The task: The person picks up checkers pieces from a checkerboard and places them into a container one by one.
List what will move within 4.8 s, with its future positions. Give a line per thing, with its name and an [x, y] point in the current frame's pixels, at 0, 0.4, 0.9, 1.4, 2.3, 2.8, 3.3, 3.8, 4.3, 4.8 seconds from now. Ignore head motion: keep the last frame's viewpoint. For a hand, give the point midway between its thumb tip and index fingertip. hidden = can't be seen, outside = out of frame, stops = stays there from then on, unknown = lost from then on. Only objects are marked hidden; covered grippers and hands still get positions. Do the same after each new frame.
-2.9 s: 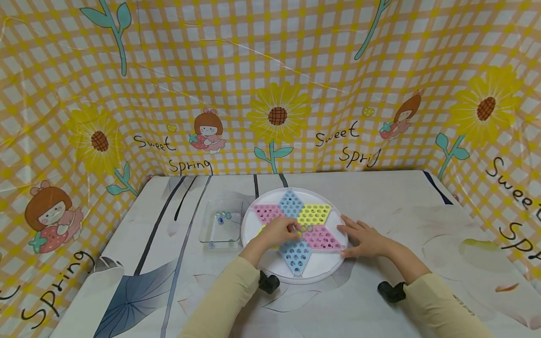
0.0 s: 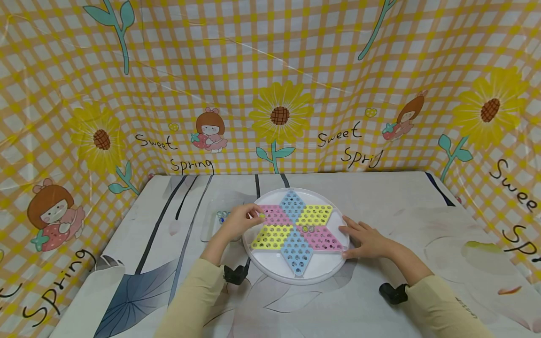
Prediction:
yellow glass marble: [261, 216] [255, 213] [240, 212] [231, 212] [221, 236] stops
left hand: [279, 217] [271, 214] [256, 212] [247, 212] [237, 214] [237, 211] [251, 209] [276, 208] [298, 212] [314, 218]

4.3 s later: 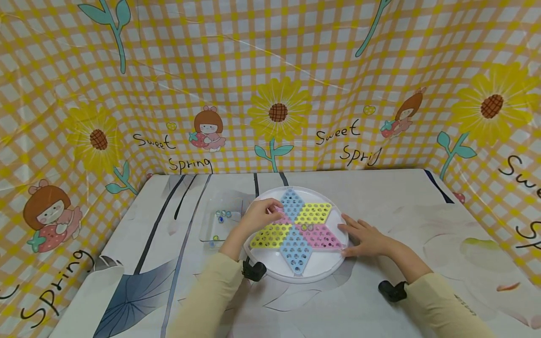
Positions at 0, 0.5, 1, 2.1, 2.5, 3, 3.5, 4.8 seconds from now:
yellow glass marble: [304, 227] [304, 227] [304, 227] [304, 227] [303, 227] [301, 226] [292, 223] [269, 213]
left hand: [297, 211] [313, 217] [319, 223] [318, 228] [317, 228] [315, 227] [306, 225] [284, 213]

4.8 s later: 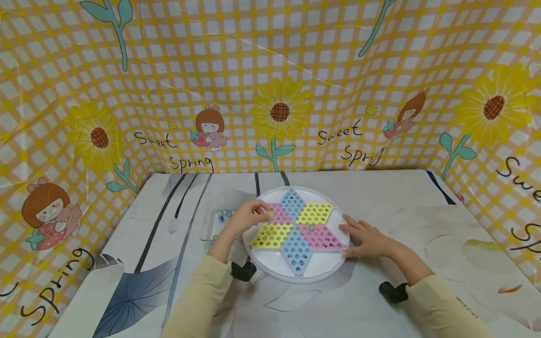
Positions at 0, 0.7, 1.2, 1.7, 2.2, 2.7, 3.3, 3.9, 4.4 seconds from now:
yellow glass marble: [270, 213] [255, 210] [241, 209] [226, 210] [216, 214] [215, 227] stops
left hand: [285, 213] [272, 211] [258, 209] [245, 210] [234, 213] [231, 214] [253, 207] [296, 207] [314, 213]

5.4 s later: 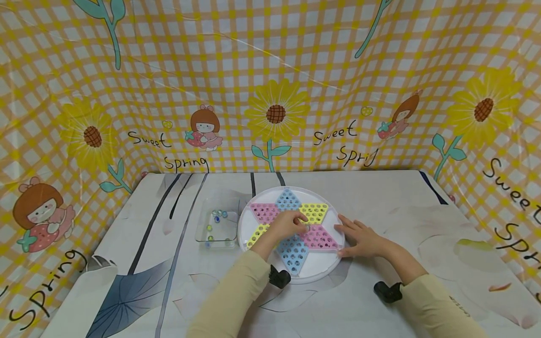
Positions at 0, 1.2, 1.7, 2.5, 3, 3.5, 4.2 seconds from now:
clear glass marble: [308, 227] [306, 226] [303, 221] [294, 216] [280, 211] [268, 204] [247, 203]
left hand: [321, 225] [322, 227] [320, 223] [308, 216] [297, 210] [284, 204] [263, 203]

